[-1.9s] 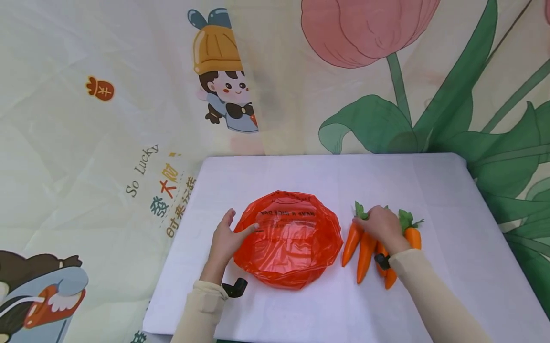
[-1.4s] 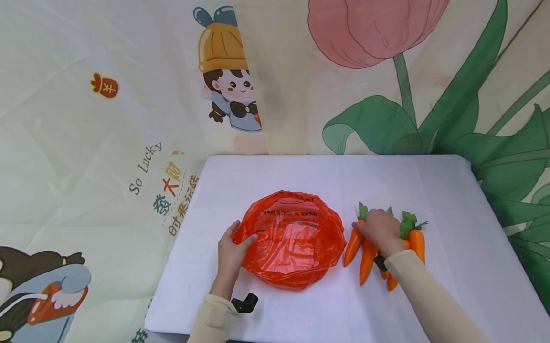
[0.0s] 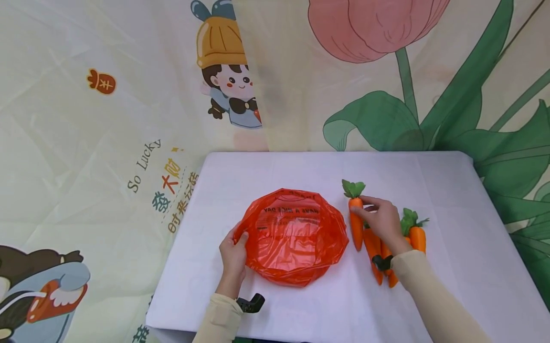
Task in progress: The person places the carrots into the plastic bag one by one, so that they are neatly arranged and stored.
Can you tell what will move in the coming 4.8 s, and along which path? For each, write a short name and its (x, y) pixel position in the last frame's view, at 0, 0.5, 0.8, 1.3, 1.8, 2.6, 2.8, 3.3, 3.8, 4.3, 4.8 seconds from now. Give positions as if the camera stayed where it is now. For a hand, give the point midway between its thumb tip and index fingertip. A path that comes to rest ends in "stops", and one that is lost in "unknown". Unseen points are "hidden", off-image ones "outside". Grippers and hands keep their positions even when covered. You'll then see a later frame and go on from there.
orange carrot with green leaves: (357, 220) (339, 195) (315, 199) (281, 223) (275, 233) stops
left hand: (231, 224) (233, 224) (234, 224) (235, 222) (238, 221) stops
right hand: (340, 201) (328, 179) (304, 185) (270, 207) (262, 219) (263, 220) (263, 222) (261, 229) (258, 229) (270, 227) (327, 203)

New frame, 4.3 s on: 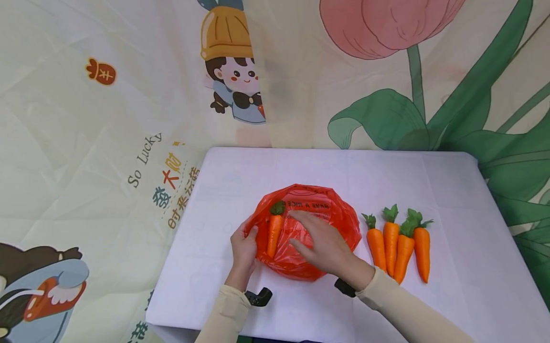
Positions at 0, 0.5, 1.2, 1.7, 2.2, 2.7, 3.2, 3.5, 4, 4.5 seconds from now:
orange carrot with green leaves: (376, 247) (376, 247) (376, 247) (378, 254) (376, 252) (376, 243) (354, 240) (336, 236) (311, 223) (301, 222)
right hand: (275, 226) (334, 203) (357, 227) (354, 234) (353, 236) (354, 222) (334, 218) (318, 214) (299, 204) (288, 204)

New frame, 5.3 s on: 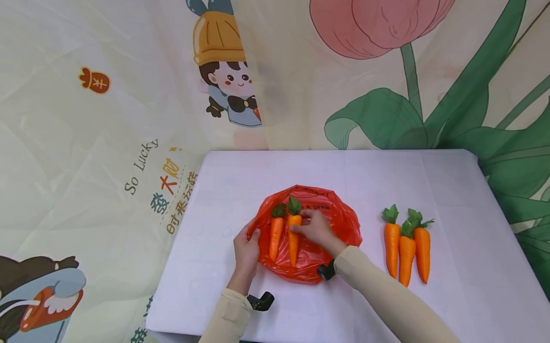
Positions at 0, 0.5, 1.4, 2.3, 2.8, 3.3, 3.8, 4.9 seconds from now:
right hand: (281, 218) (280, 220) (280, 224) (295, 220) (359, 224) (390, 225) (381, 228) (368, 232)

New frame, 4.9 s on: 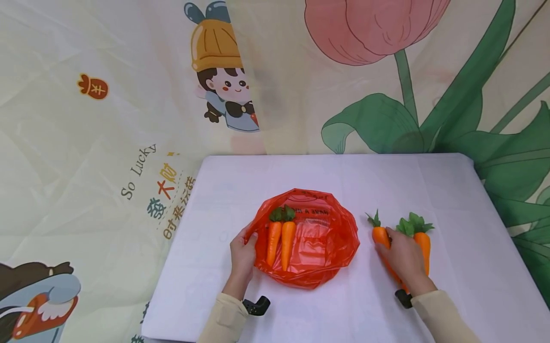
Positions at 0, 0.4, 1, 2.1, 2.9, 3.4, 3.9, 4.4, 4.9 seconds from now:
orange carrot with green leaves: (383, 248) (382, 251) (351, 247) (302, 237) stops
right hand: (365, 235) (363, 233) (337, 231) (292, 220) (290, 227) (288, 233) (285, 236) (296, 236) (330, 228)

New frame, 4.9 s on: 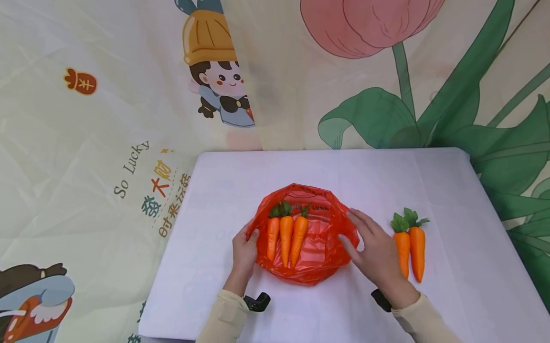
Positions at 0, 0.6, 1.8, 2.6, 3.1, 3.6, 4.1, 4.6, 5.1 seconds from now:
orange carrot with green leaves: (402, 253) (402, 253) (400, 256) (390, 265) (371, 265) (341, 260) (318, 247) (307, 233) (312, 236)
right hand: (328, 225) (367, 223) (382, 237) (369, 245) (348, 243) (324, 240) (305, 227) (298, 213) (300, 219)

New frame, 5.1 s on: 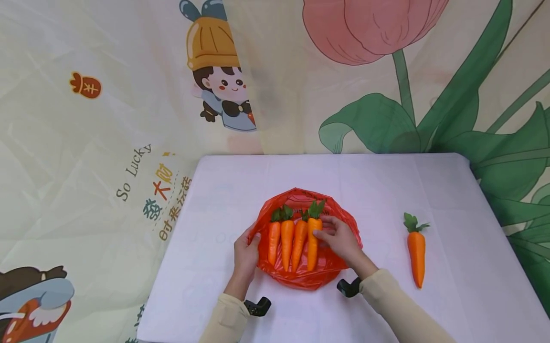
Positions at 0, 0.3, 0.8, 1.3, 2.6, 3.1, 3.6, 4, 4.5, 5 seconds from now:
orange carrot with green leaves: (417, 255) (417, 255) (417, 255) (417, 255) (417, 255) (421, 253) (418, 255) (413, 260) (387, 266) (340, 260)
right hand: (301, 222) (304, 228) (299, 235) (303, 236) (397, 226) (400, 235) (399, 243) (389, 243) (357, 249) (321, 238)

